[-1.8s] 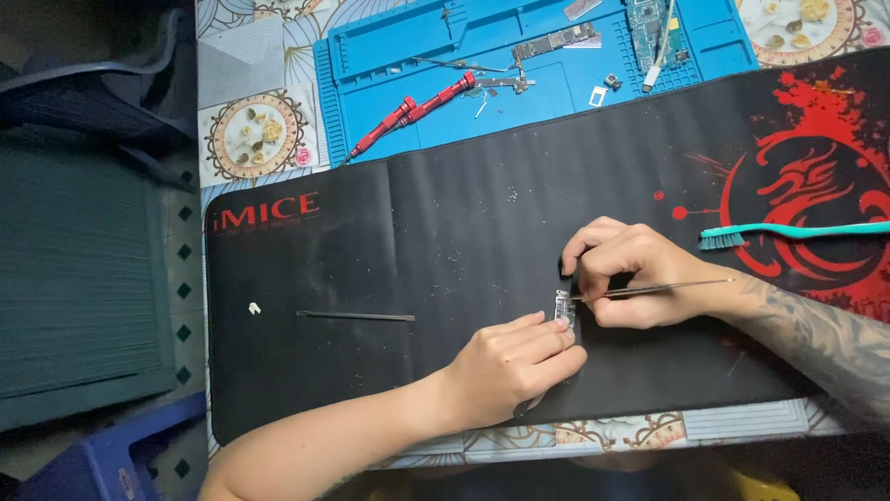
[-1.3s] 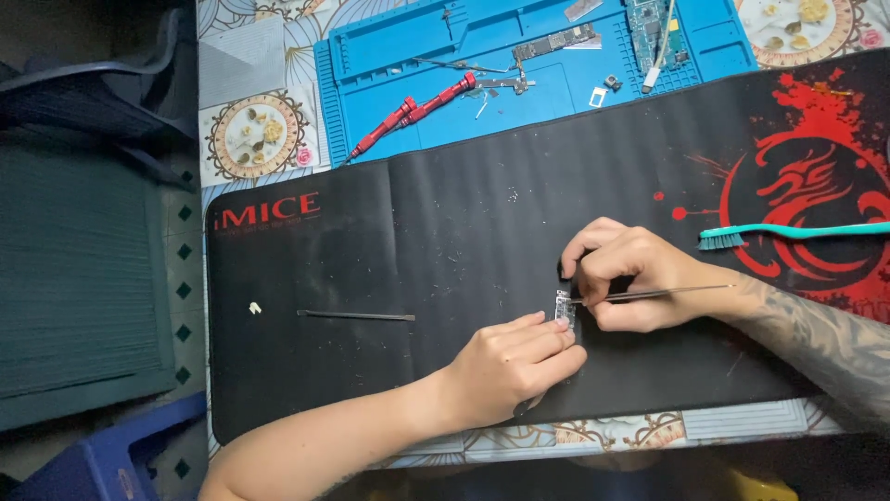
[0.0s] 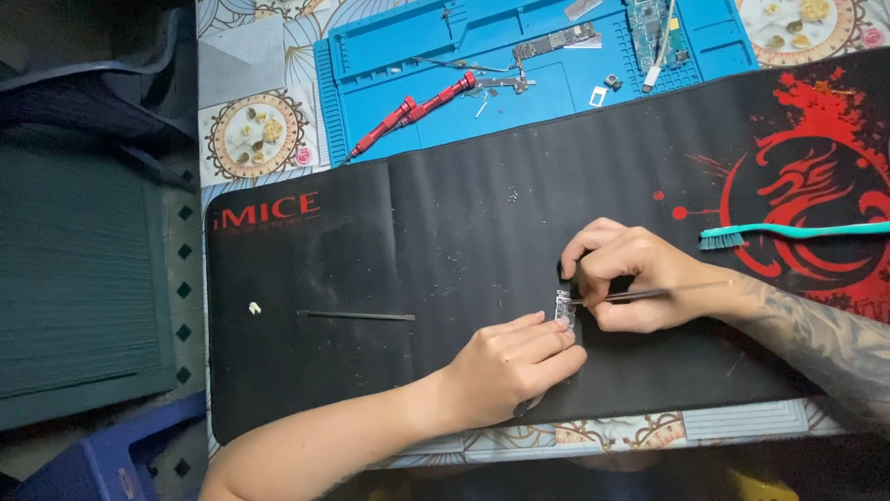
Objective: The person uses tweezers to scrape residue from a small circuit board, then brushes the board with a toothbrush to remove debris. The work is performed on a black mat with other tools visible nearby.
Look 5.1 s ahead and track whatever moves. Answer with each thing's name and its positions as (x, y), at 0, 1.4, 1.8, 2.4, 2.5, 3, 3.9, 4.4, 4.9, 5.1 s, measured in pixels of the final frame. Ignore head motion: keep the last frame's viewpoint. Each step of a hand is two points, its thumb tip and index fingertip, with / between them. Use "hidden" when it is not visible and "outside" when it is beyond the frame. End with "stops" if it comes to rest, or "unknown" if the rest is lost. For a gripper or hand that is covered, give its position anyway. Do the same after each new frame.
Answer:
small circuit board: (566, 315) (563, 307) (559, 300) (563, 334) (561, 349) (555, 310) (571, 290) (557, 285) stops
slim silver metal scraping tool: (651, 292) (657, 274) (648, 264) (616, 284) (610, 277) (608, 302) (667, 266) (654, 294) (646, 306) (657, 312)
black tweezers: hidden hidden hidden hidden hidden (483, 353) (499, 307) stops
left hand: (555, 343)/(569, 358) (555, 340)/(568, 352) (551, 340)/(563, 342) (555, 352)/(576, 352) (550, 343)/(569, 345) (527, 322)/(550, 324) (546, 290)/(563, 289) (540, 286)/(554, 285) stops
right hand: (592, 306)/(611, 308) (591, 294)/(616, 295) (583, 264)/(558, 264) (557, 289)/(553, 268) (558, 280)/(551, 263) (559, 312)/(562, 296) (601, 275)/(611, 277) (587, 289)/(607, 301) (583, 295)/(602, 307) (585, 300)/(605, 311)

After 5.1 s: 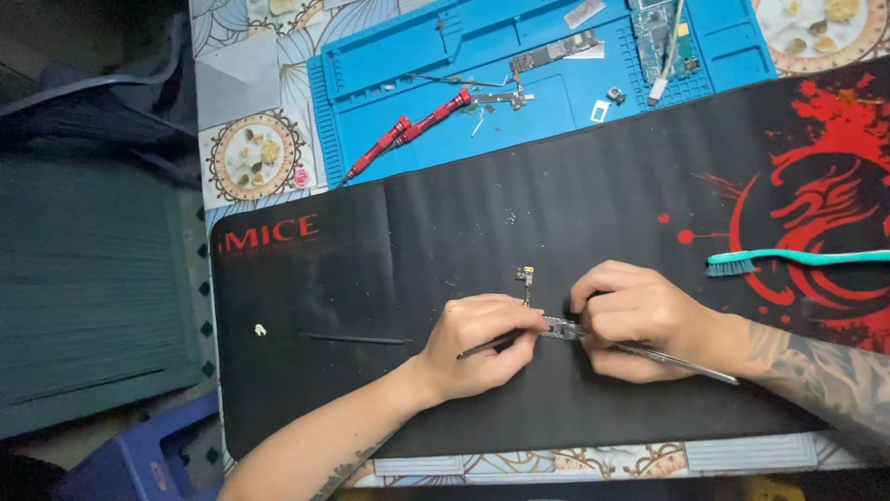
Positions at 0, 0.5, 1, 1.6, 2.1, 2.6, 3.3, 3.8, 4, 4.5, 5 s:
slim silver metal scraping tool: (654, 356) (659, 356) (644, 313) (637, 338) (639, 342) (637, 339) (639, 345) (632, 342) (626, 343) (625, 341) (637, 337)
right hand: (580, 341)/(601, 351) (582, 330)/(609, 349) (569, 300)/(579, 307) (568, 330)/(589, 343) (565, 332)/(594, 345) (563, 333)/(593, 345) (570, 328)/(595, 345) (564, 332)/(593, 345) (557, 332)/(581, 347) (552, 336)/(575, 346) (565, 330)/(589, 344)

